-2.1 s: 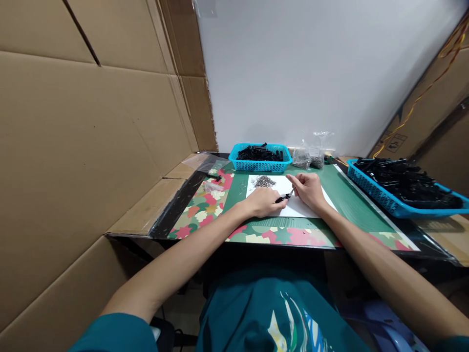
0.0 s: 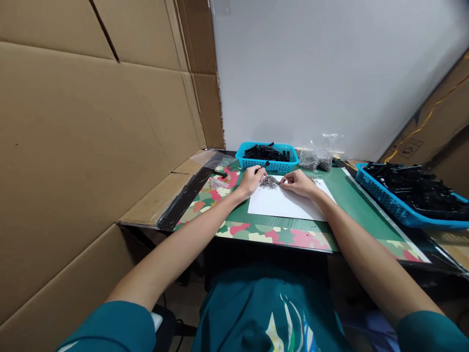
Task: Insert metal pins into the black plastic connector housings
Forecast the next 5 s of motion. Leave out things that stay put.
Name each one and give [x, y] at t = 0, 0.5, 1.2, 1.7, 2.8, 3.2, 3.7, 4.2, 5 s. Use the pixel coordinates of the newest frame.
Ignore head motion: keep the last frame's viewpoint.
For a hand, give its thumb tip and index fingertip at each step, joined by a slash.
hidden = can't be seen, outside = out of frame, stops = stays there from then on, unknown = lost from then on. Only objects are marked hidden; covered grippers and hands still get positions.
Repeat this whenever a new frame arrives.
black plastic connector housing: [262, 167] [262, 168] [266, 172] [270, 169] [273, 173] stops
left hand: [264, 170]/[264, 177] [265, 169]/[260, 178] [270, 174]/[265, 182] [276, 172]/[269, 176] [280, 177]/[274, 179] [283, 177]/[271, 178] [274, 170]/[272, 178] [280, 172]/[273, 178] [277, 172]/[279, 173]
right hand: [279, 185]/[283, 186] [283, 183]/[287, 187] [285, 181]/[289, 185] [277, 173]/[280, 179] [277, 176]/[279, 180] [279, 177]/[279, 181] [279, 171]/[280, 177] [276, 176]/[274, 179] [274, 177]/[273, 181]

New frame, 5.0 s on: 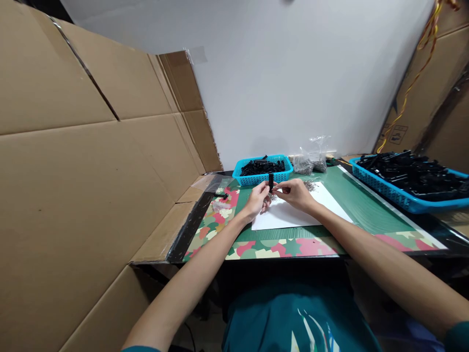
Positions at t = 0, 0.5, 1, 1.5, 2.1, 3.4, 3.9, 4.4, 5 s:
black plastic connector housing: [271, 183] [273, 185] [272, 191] [275, 194] [288, 203] stops
left hand: [274, 184]/[277, 184] [275, 187]/[274, 191] [273, 185]/[278, 188] [276, 197]/[275, 193] [283, 205]/[282, 202] [284, 204]/[286, 202] [286, 205]/[287, 201] [286, 205]/[286, 200] [283, 203]/[285, 199]
right hand: [272, 190]/[273, 193] [272, 190]/[273, 192] [277, 188]/[276, 191] [276, 195]/[280, 198] [285, 172]/[283, 193] [276, 180]/[287, 199] [276, 183]/[288, 201] [275, 179]/[286, 199] [281, 178]/[287, 198]

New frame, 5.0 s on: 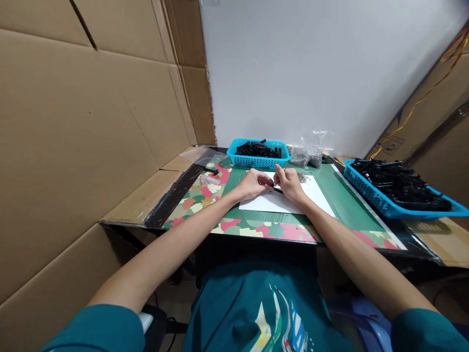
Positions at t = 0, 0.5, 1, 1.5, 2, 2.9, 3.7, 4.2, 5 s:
right hand: [276, 163]/[276, 185] [274, 164]/[275, 186] [273, 165]/[275, 187] [291, 157]/[295, 180] [279, 179]/[276, 176] [275, 183]/[271, 181] [272, 179]/[277, 179] [289, 156]/[281, 163] [272, 162]/[278, 185]

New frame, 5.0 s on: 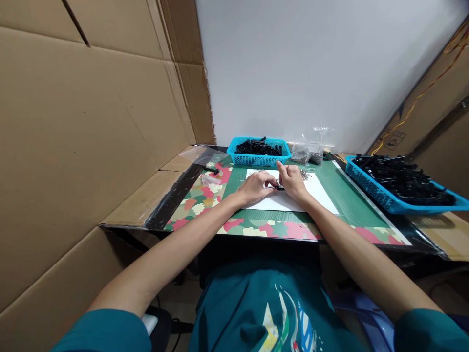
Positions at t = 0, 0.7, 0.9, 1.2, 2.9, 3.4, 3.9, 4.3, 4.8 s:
black plastic connector housing: [278, 188] [279, 186] [279, 188] [280, 188] [363, 157] hidden hidden hidden hidden
left hand: [275, 189]/[277, 188] [277, 189]/[279, 189] [277, 188]/[278, 190] [278, 187]/[279, 187] [361, 167]/[369, 159] [396, 173]/[394, 172] [323, 125]/[323, 130] [263, 147]/[260, 145] [270, 143]/[264, 140]
right hand: [274, 160]/[280, 183] [279, 157]/[282, 181] [277, 159]/[282, 182] [288, 154]/[286, 177] unknown

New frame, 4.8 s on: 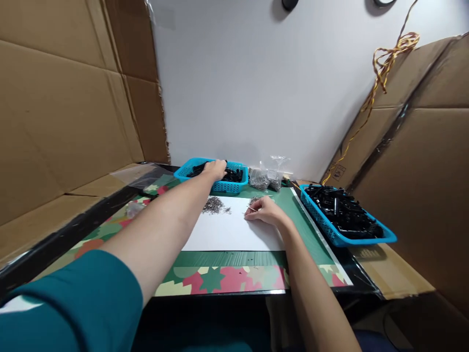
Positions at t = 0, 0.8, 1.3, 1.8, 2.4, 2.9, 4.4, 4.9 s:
black plastic connector housing: hidden hidden [218, 163] [211, 170] [228, 203] [229, 210] [230, 215] [235, 221]
left hand: [232, 173]/[227, 170] [220, 175]/[217, 172] [219, 165]/[219, 163] [219, 173]/[216, 169] [227, 203]/[226, 200] [231, 209]/[230, 214] [231, 208]/[231, 211] [235, 223]/[234, 227]
right hand: [247, 218]/[248, 219] [240, 218]/[240, 221] [239, 213]/[240, 216] [237, 210]/[237, 213] [232, 211]/[244, 207] [230, 214]/[246, 206] [229, 208]/[235, 215] [244, 220]/[249, 223]

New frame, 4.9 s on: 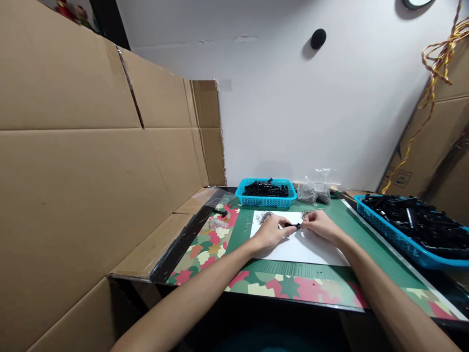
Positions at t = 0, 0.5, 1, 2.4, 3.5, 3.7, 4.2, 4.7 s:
black plastic connector housing: [294, 226] [295, 227] [293, 230] [292, 223] [298, 224] [297, 226] [302, 229] [303, 229]
left hand: [297, 227]/[295, 232] [297, 229]/[293, 233] [296, 233]/[292, 236] [293, 223]/[291, 235] [300, 226]/[302, 231] [301, 228]/[303, 225] [303, 231]/[306, 228] [303, 231]/[307, 228]
right hand: [303, 225]/[308, 228] [303, 226]/[308, 229] [305, 228]/[310, 228] [299, 221]/[304, 227] [303, 216]/[309, 224] [310, 199]/[310, 213] [319, 194]/[314, 218] [311, 199]/[312, 222]

